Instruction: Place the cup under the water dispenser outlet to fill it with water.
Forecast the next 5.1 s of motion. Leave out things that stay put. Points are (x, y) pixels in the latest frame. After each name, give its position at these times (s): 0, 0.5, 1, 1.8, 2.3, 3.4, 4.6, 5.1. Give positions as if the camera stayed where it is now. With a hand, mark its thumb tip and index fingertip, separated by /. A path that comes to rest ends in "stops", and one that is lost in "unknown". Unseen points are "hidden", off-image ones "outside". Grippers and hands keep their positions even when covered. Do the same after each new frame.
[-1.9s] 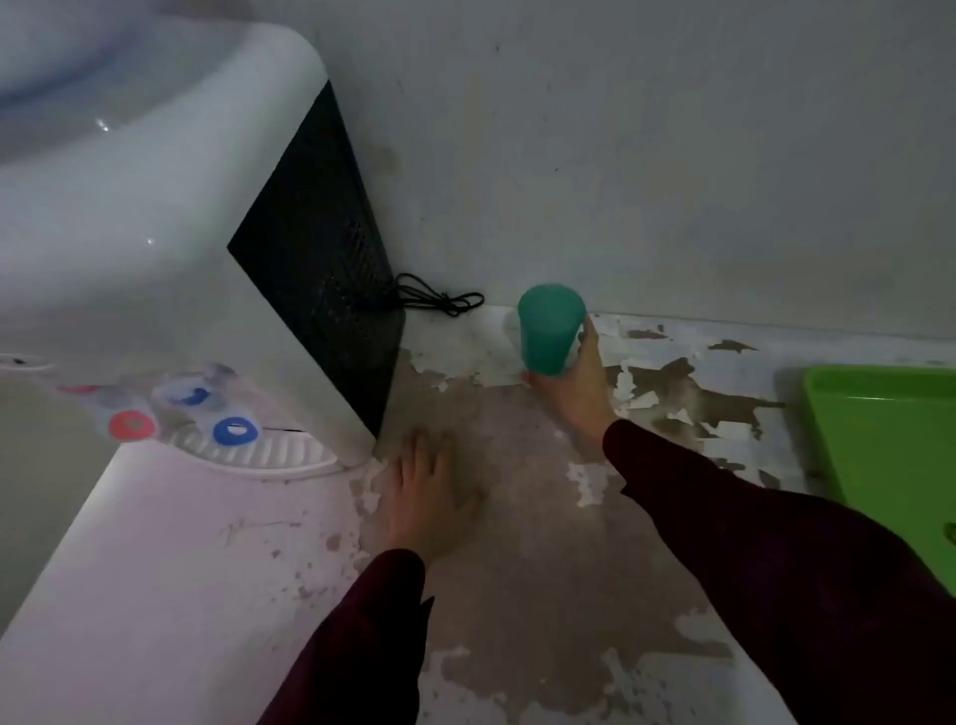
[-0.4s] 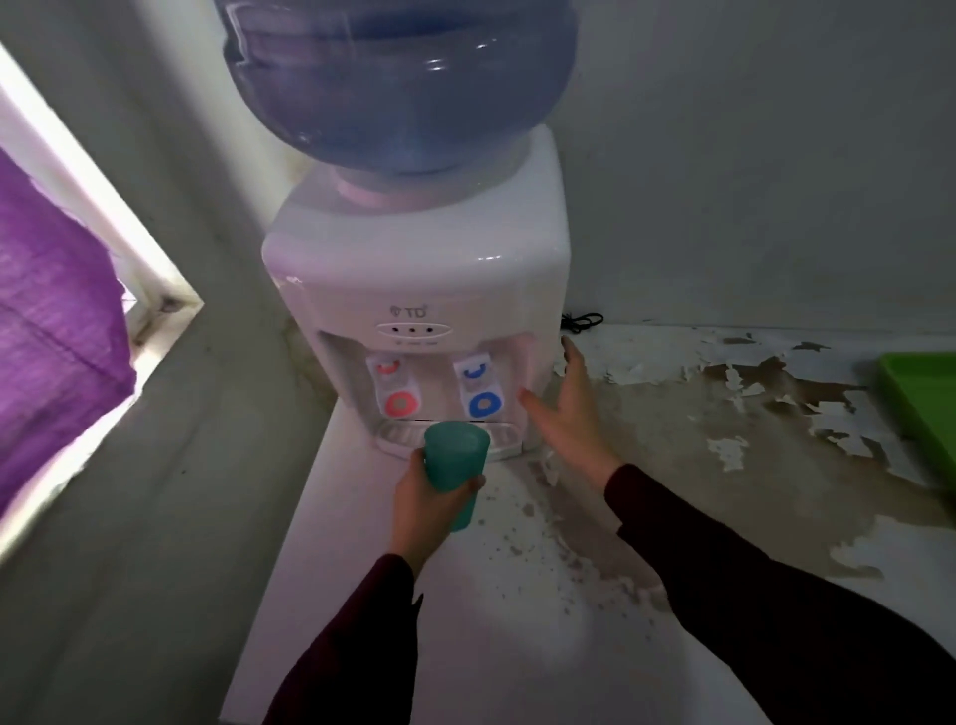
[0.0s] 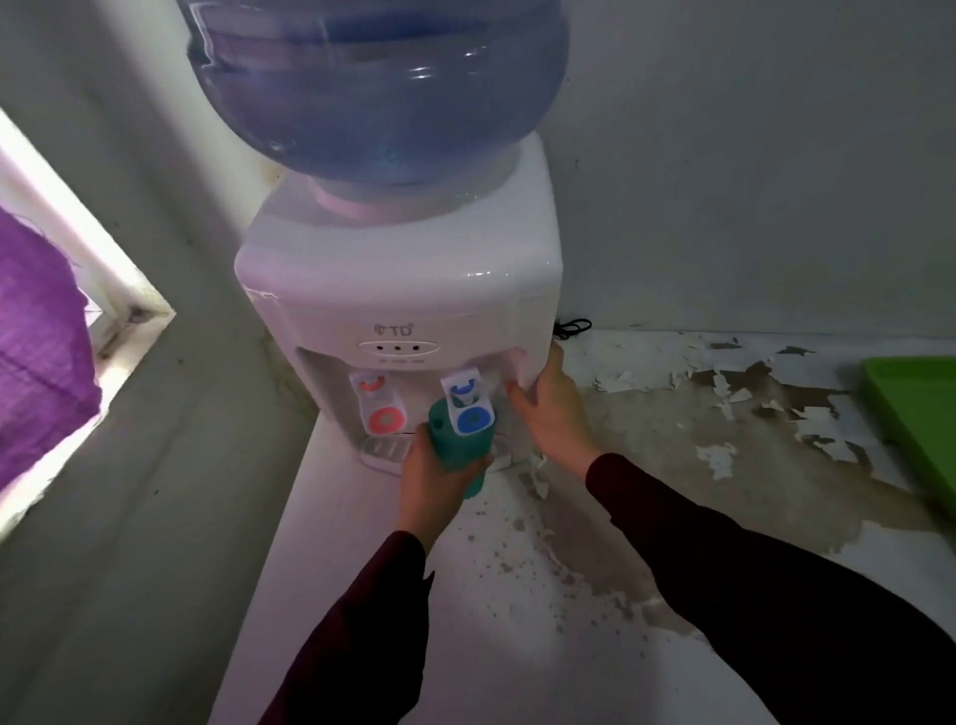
left hand: (492, 455)/(455, 422) (493, 456)/(439, 406) (488, 460)/(432, 413) (492, 454)/(458, 410) (481, 431)/(448, 396) (435, 406)/(455, 420) (445, 405)/(459, 421) (446, 408)/(460, 422)

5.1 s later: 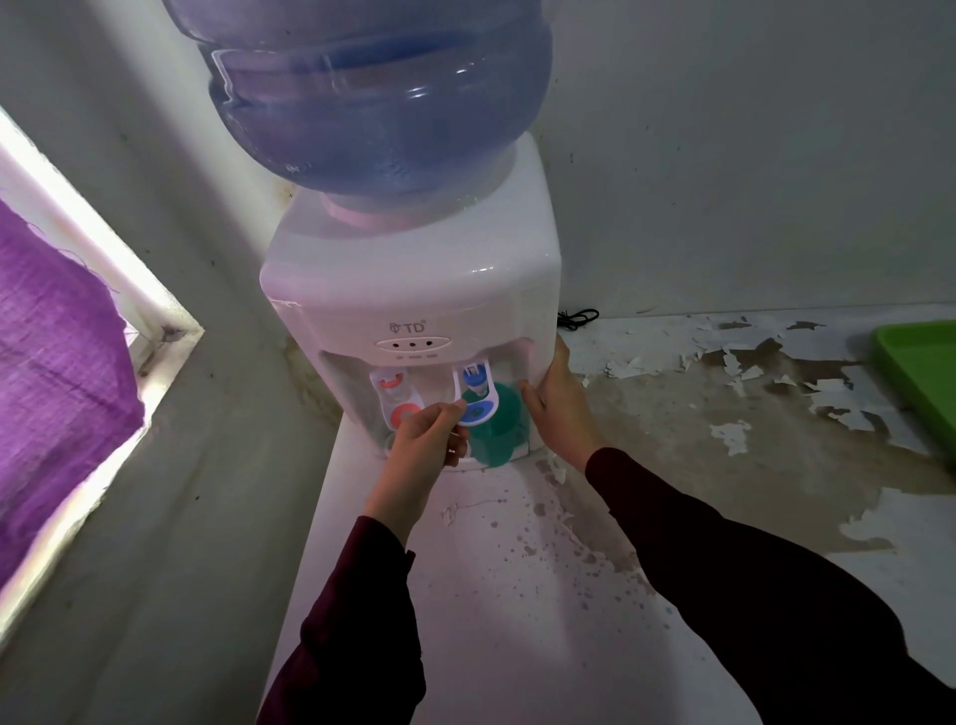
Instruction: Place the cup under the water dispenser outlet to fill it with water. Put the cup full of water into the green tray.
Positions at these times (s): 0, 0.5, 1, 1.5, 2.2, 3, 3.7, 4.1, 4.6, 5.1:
green plastic cup: (494, 428) (494, 428) (494, 428) (494, 428) (494, 428) (494, 428) (489, 425) (509, 469) (728, 444) outside
left hand: (461, 399)/(475, 412) (460, 402)/(476, 414) (459, 403)/(477, 415) (459, 402)/(477, 416) (460, 402)/(472, 415) (468, 407)/(472, 408) (518, 443)/(479, 403) (539, 486)/(501, 446) (754, 483)/(718, 419) outside
right hand: (521, 381)/(547, 331) (520, 382)/(546, 330) (520, 381)/(549, 331) (520, 382)/(546, 331) (519, 380)/(545, 330) (519, 382)/(544, 331) (521, 384)/(545, 332) (536, 491)/(541, 433) (709, 480)/(736, 431) outside

